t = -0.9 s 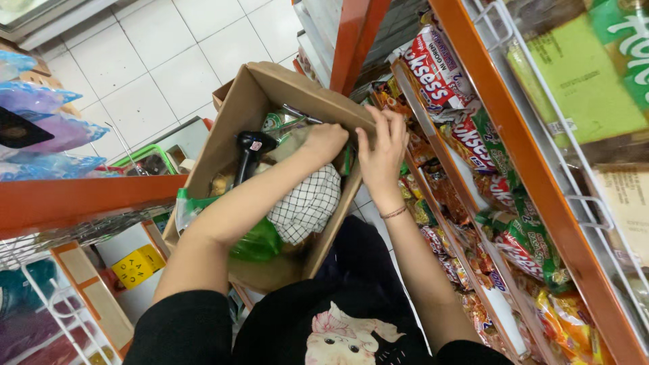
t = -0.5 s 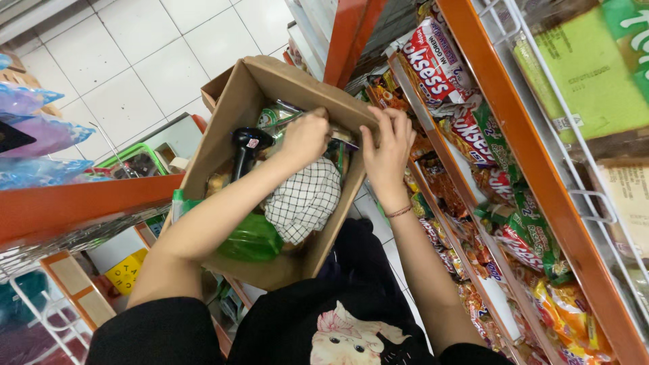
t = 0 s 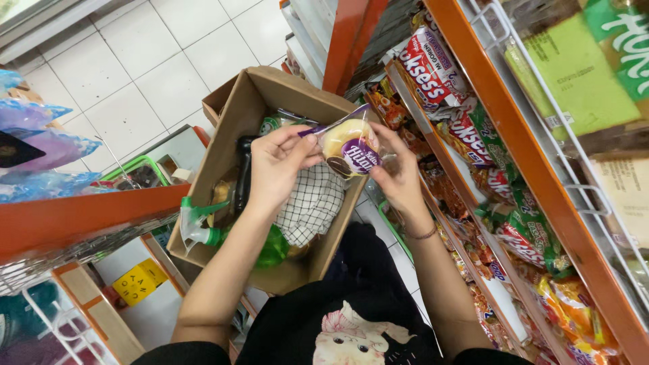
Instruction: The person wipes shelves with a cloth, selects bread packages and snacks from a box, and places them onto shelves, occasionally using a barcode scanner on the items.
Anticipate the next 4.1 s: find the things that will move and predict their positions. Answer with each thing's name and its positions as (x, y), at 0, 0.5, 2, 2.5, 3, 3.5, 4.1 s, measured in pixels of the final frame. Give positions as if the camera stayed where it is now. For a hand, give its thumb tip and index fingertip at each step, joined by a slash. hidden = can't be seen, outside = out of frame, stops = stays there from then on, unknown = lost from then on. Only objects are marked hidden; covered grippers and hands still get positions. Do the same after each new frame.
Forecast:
purple-labeled Ketan Hitam bread package: (348, 148) (433, 207) outside outside outside outside outside
left hand: (310, 140)/(315, 131) (403, 186)/(403, 181) outside outside outside outside outside
right hand: (369, 162)/(372, 127) (439, 222)/(467, 191) outside outside outside outside outside

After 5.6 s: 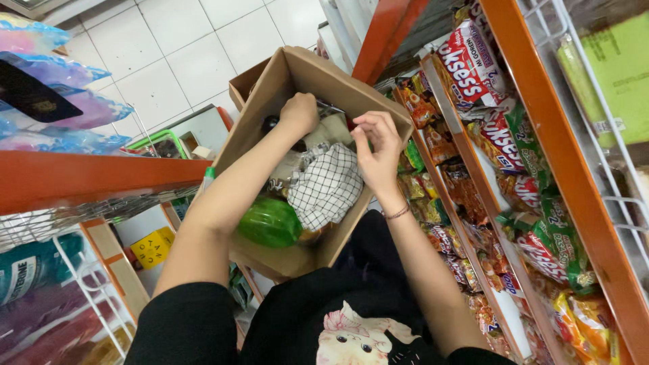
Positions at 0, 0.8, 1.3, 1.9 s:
purple-labeled Ketan Hitam bread package: hidden (329, 123) (406, 189) (563, 305)
left hand: (309, 113)/(307, 110) (320, 100)/(314, 98) (413, 174)/(405, 123) (589, 284)/(579, 279)
right hand: (356, 127)/(356, 121) (339, 142)/(367, 98) (426, 174)/(418, 152) (602, 303)/(597, 303)

